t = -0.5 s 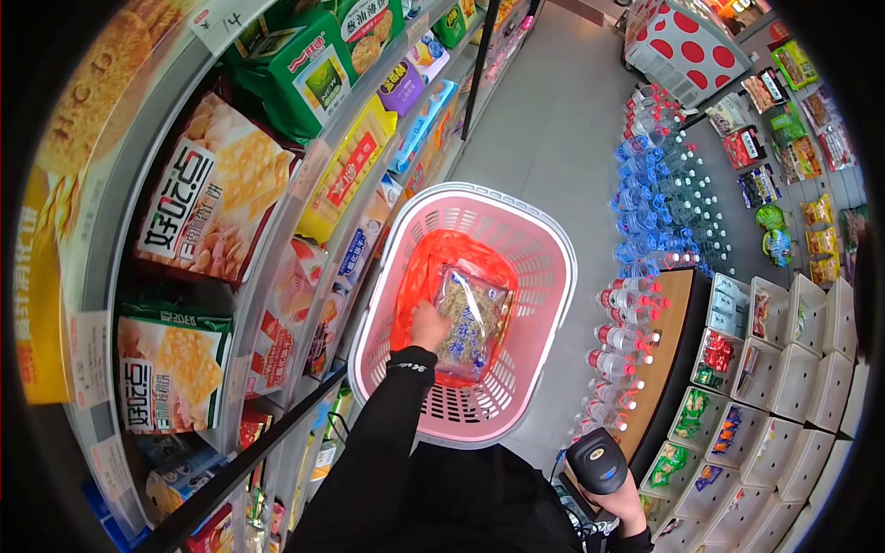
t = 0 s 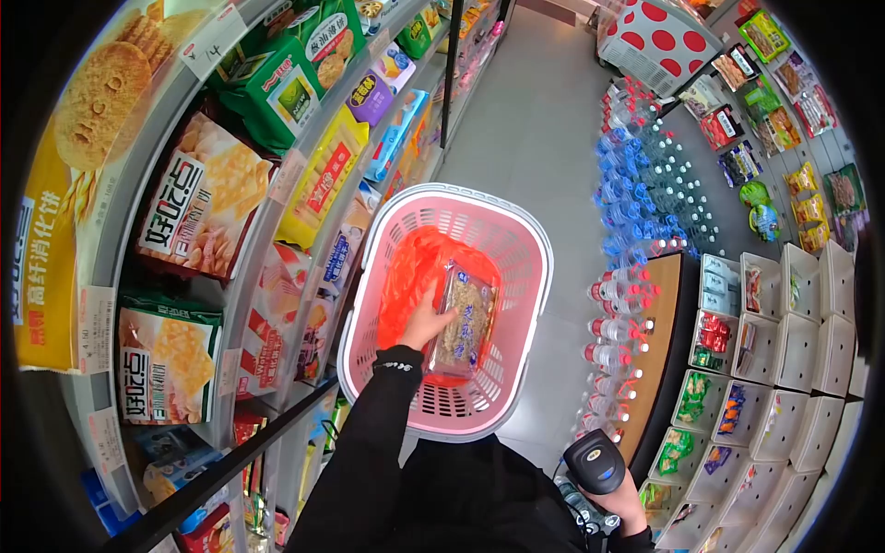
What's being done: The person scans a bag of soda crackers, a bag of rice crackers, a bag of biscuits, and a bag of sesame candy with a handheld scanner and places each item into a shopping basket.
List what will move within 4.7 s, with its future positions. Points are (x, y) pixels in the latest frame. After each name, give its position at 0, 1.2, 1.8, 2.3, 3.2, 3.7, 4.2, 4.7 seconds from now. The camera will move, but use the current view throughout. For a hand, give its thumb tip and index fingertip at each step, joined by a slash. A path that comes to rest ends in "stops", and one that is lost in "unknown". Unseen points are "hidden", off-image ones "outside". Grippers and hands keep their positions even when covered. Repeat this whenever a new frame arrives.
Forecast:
clear bag of sesame candy: (463, 324) (462, 322) (445, 330) (416, 537) outside outside outside outside
black handheld barcode scanner: (595, 462) (592, 451) (612, 446) (605, 508) outside outside outside outside
left hand: (454, 310)/(429, 276) (471, 310)/(459, 287) (418, 324)/(406, 294) (386, 500)/(426, 475) outside outside outside outside
right hand: (581, 487)/(589, 458) (578, 482)/(588, 451) (600, 480)/(608, 448) (602, 537)/(601, 497) outside outside outside outside

